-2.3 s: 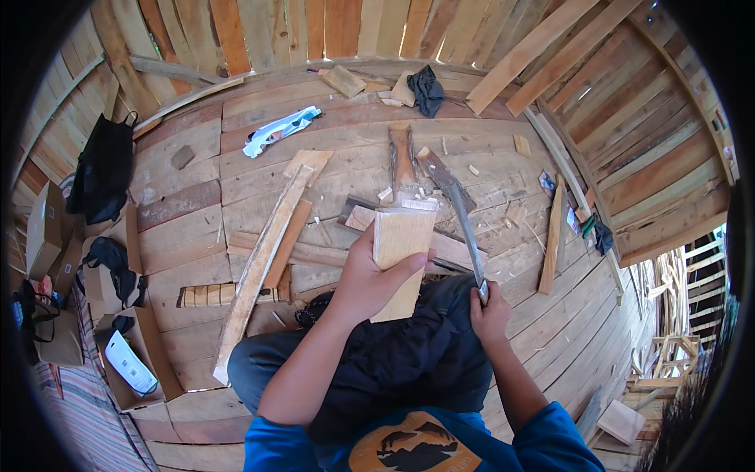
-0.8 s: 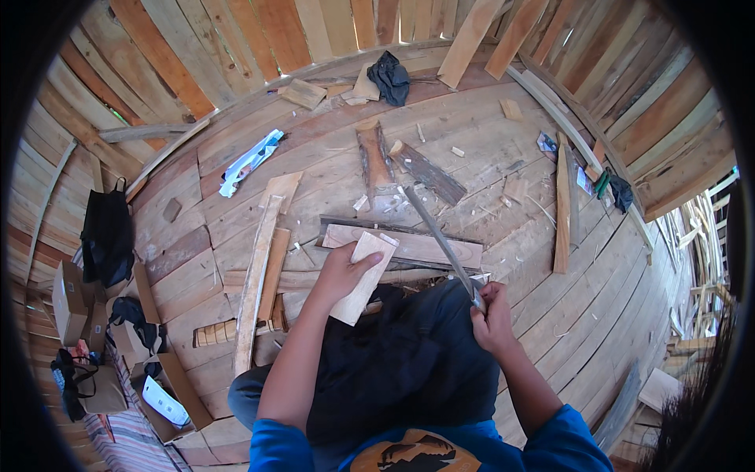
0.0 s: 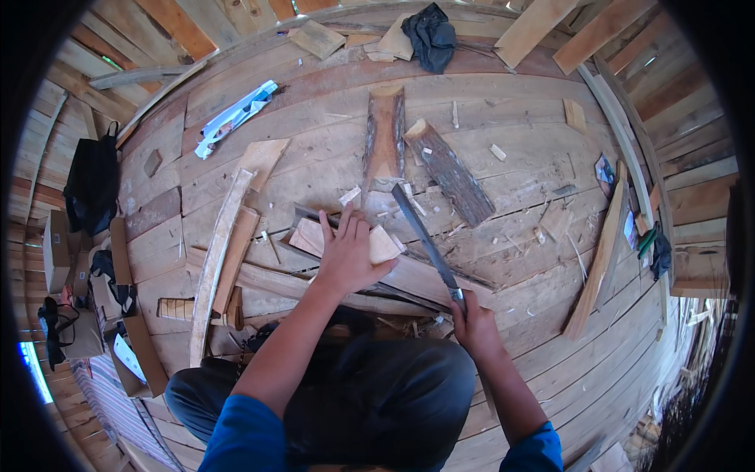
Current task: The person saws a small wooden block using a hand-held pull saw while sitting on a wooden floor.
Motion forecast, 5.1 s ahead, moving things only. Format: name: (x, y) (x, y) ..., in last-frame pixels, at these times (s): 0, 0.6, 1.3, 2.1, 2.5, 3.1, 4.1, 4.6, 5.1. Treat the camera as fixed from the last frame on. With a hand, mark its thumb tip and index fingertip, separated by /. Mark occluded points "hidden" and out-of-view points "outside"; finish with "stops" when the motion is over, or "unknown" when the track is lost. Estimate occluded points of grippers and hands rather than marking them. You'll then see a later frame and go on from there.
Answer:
small pale wooden block: (377, 245) (379, 241) (377, 237) (373, 245) (375, 243) (376, 238) (371, 236) (367, 234) (377, 231)
hand pull saw: (429, 245) (415, 246) (413, 241) (409, 251) (406, 248) (399, 227) (422, 267) (408, 252) (406, 226)
left hand: (392, 262)/(365, 222) (392, 255)/(360, 219) (393, 252)/(357, 222) (387, 258)/(354, 227) (390, 258)/(356, 227) (391, 251)/(356, 225) (386, 247)/(352, 222) (384, 248)/(352, 224) (395, 245)/(357, 221)
right hand: (450, 306)/(458, 294) (440, 299)/(445, 288) (442, 297)/(448, 288) (444, 305)/(448, 299) (440, 298)/(445, 292) (434, 288)/(436, 274) (466, 320)/(466, 307) (457, 311)/(455, 298) (445, 283)/(446, 268)

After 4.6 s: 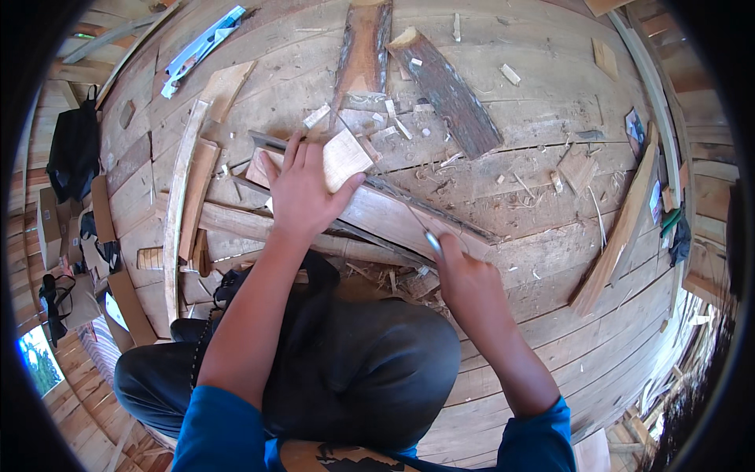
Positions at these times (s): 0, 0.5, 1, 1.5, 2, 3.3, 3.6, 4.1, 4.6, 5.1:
small pale wooden block: (339, 160) (352, 157) (351, 159) (353, 157) (349, 153) (348, 154) (346, 151) (347, 155) (352, 160) (351, 149)
hand pull saw: (389, 184) (388, 152) (404, 164) (414, 181) (396, 155) (397, 151) (386, 143) (400, 157) (392, 148) (395, 140)
left hand: (360, 178)/(322, 149) (373, 174)/(328, 146) (374, 175)/(329, 143) (371, 170)/(327, 143) (369, 171)/(325, 145) (368, 167)/(324, 138) (367, 168)/(323, 141) (368, 169)/(323, 140) (372, 176)/(329, 145) (368, 164)/(324, 136)
right hand: (447, 264)/(445, 247) (434, 227)/(436, 208) (446, 245)/(451, 228) (453, 257)/(458, 240) (444, 238)/(446, 221) (451, 238)/(452, 220) (442, 231)/(444, 212) (450, 242)/(453, 224) (435, 230)/(441, 212) (441, 223)/(445, 205)

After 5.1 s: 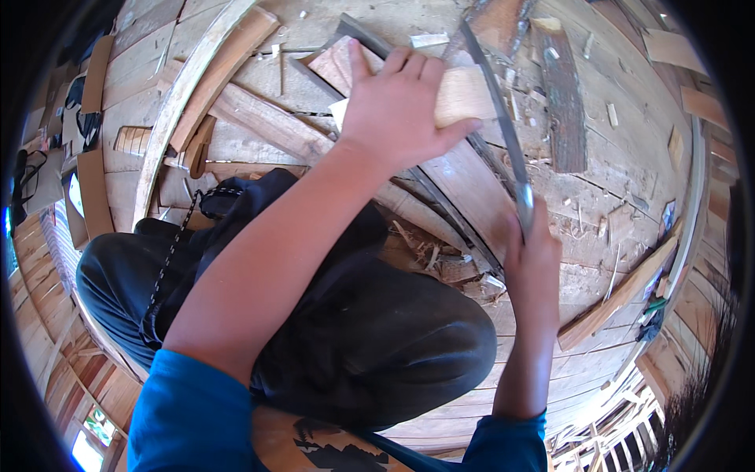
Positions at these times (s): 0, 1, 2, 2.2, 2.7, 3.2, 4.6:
small pale wooden block: (457, 97) (460, 94) (454, 90) (454, 89) (448, 87) (452, 93) (457, 76)
hand pull saw: (503, 113) (518, 150) (496, 99) (519, 150) (492, 97) (500, 110) (526, 139)
left hand: (469, 123)/(429, 66) (469, 119)/(427, 63) (470, 116)/(426, 63) (468, 114)/(425, 63) (465, 116)/(421, 61) (470, 116)/(428, 63) (471, 106)/(423, 52)
right hand: (512, 221)/(522, 204) (524, 252)/(532, 231) (518, 217)/(527, 197) (526, 254)/(536, 232) (515, 206)/(522, 188) (522, 223)/(530, 201) (530, 241)/(539, 222)

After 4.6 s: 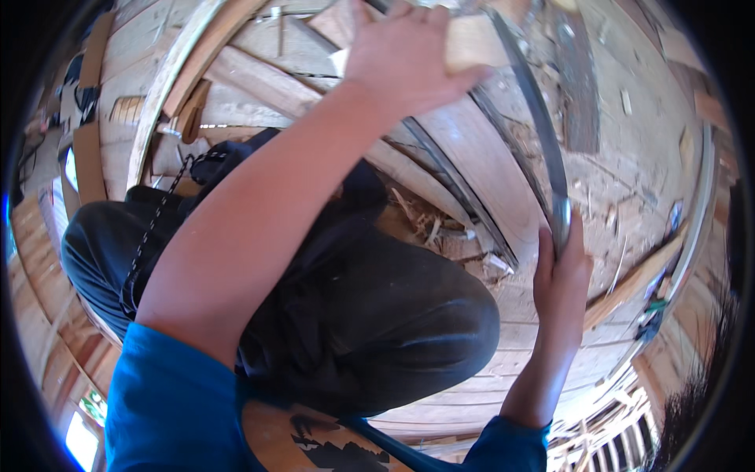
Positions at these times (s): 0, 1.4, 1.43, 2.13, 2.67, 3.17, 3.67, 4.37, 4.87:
small pale wooden block: (468, 44) (473, 48) (475, 49) (468, 62) (459, 58) (443, 34) hidden hidden hidden
hand pull saw: (539, 113) (519, 61) (522, 64) (516, 70) (553, 152) (587, 263) (554, 247) stops
left hand: (482, 75)/(433, 18) (490, 71)/(439, 7) (489, 72)/(438, 6) (482, 89)/(444, 28) (475, 83)/(437, 29) (467, 99)/(410, 7) unknown
right hand: (540, 221)/(550, 202) (534, 158)/(543, 138) (535, 157)/(544, 136) (526, 176)/(535, 161) (549, 270)/(559, 257) (512, 357)/(520, 352) (471, 340)/(486, 336) (480, 330)/(503, 323) (479, 326)/(497, 322)

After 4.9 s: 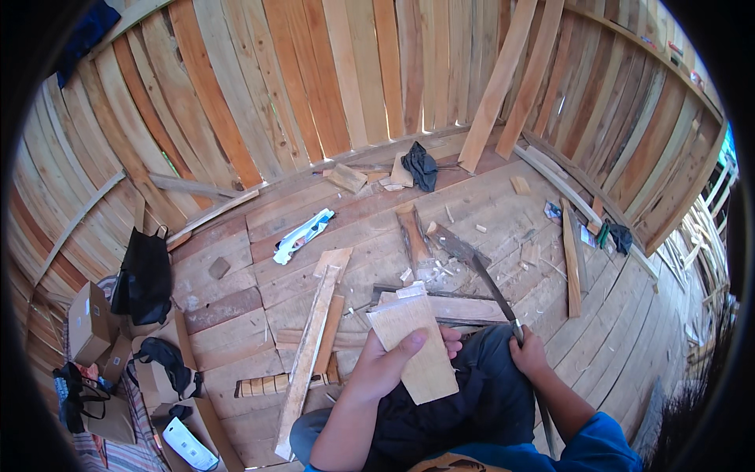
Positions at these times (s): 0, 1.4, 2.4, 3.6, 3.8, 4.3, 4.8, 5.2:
small pale wooden block: (415, 352) (419, 395) (414, 352) (410, 289) stops
hand pull saw: (498, 295) (497, 295) (497, 295) (448, 283) (445, 281) (441, 283) stops
left hand: (422, 333)/(436, 317) (393, 399)/(433, 363) (426, 334)/(425, 326) (424, 300)/(398, 283) stops
right hand: (513, 339)/(519, 334) (513, 339)/(519, 332) (512, 337)/(518, 331) (481, 308)/(482, 304) (474, 306)/(475, 302) stops

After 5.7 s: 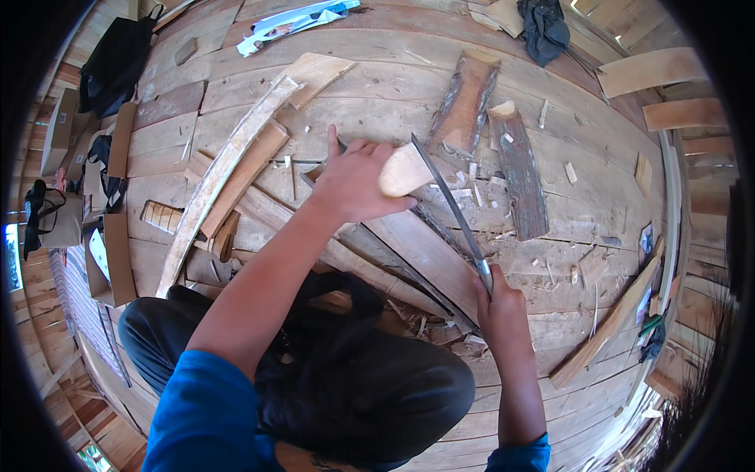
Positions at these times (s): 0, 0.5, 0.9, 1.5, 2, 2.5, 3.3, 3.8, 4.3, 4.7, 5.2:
small pale wooden block: (400, 172) (400, 164) (403, 167) (399, 173) (399, 178) (401, 161) (407, 158) (401, 164) (405, 165) (402, 168) (410, 170)
hand pull saw: (453, 205) (459, 194) (456, 197) (438, 178) (437, 179) (460, 198) (470, 191) (446, 172) (445, 160) (448, 168) (473, 198)
left hand: (407, 201)/(388, 153) (407, 192)/(386, 149) (408, 192)/(387, 149) (404, 197)/(384, 152) (404, 200)/(384, 156) (406, 188)/(384, 146) (410, 183)/(384, 142) (408, 188)/(385, 143) (420, 194)/(395, 147) stops
right hand: (476, 283)/(485, 273) (487, 268)/(495, 264) (486, 269)/(492, 260) (470, 253)/(479, 243) (465, 253)/(473, 245) (485, 277)/(491, 267) (496, 273)/(503, 261) (473, 244)/(479, 230) (466, 229)/(477, 212) (469, 235)/(476, 221) (493, 277)/(502, 267)

